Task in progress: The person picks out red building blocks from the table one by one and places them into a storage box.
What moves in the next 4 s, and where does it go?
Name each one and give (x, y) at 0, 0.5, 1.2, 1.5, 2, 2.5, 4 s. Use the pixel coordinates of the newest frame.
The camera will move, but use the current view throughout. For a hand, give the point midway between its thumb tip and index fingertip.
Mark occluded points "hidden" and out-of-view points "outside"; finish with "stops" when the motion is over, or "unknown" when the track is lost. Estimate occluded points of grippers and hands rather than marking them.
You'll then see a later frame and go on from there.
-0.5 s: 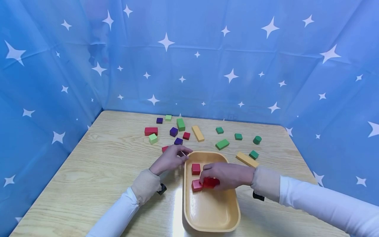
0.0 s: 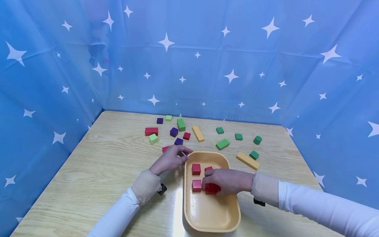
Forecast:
left hand: (195, 156) (195, 156) (195, 155) (195, 156) (196, 156) (195, 156) (195, 147)
right hand: (214, 193) (214, 195) (215, 177) (220, 165) (226, 156) stops

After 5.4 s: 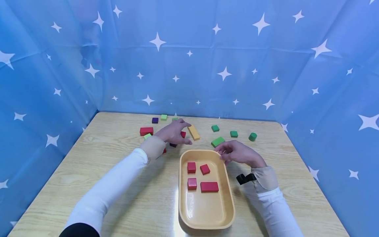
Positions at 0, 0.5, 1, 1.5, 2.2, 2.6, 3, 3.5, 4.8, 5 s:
small red square block: (183, 134) (184, 134) (185, 134) (185, 132) (189, 128) (197, 137) (205, 151) (210, 167) (211, 179) (210, 178)
left hand: (196, 134) (194, 136) (188, 138) (190, 134) (196, 131) (204, 140) (211, 155) (216, 171) (216, 182) (218, 183)

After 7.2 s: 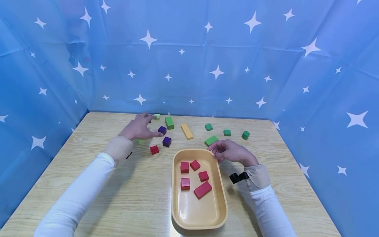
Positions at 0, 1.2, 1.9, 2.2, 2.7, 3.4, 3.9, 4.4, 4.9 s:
long red rectangular block: hidden (144, 130) (145, 128) (146, 125) (153, 123) (174, 133) (187, 145) (194, 158) (202, 178)
left hand: (164, 126) (152, 133) (149, 134) (150, 132) (158, 128) (181, 138) (194, 150) (201, 164) (207, 182)

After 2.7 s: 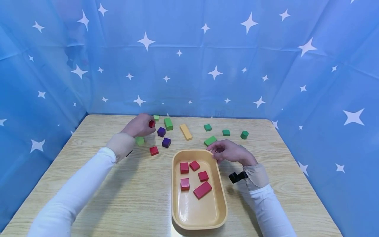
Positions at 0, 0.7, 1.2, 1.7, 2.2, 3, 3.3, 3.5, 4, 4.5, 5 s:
long red rectangular block: (152, 124) (173, 134) (185, 145) (193, 159) (201, 178) (206, 205) (207, 213) (206, 217) (206, 219) (206, 217) (205, 210)
left hand: (157, 129) (180, 138) (193, 151) (200, 164) (206, 182) (211, 210) (210, 219) (209, 224) (209, 226) (209, 226) (213, 214)

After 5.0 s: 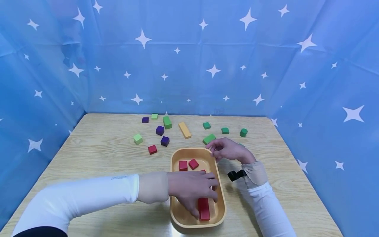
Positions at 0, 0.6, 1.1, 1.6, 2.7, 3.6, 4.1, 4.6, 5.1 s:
small red square block: (153, 149) (153, 149) (153, 149) (153, 149) (153, 149) (153, 149) (156, 147) (164, 148) (179, 158)
left hand: (212, 212) (209, 181) (195, 154) (178, 140) (163, 147) (159, 153) (164, 150) (172, 151) (186, 163)

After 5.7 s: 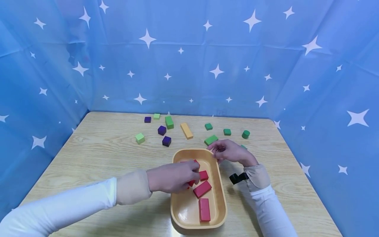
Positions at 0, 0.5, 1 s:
small red square block: (191, 183) (190, 203) (187, 207)
left hand: (196, 187) (194, 207) (189, 209)

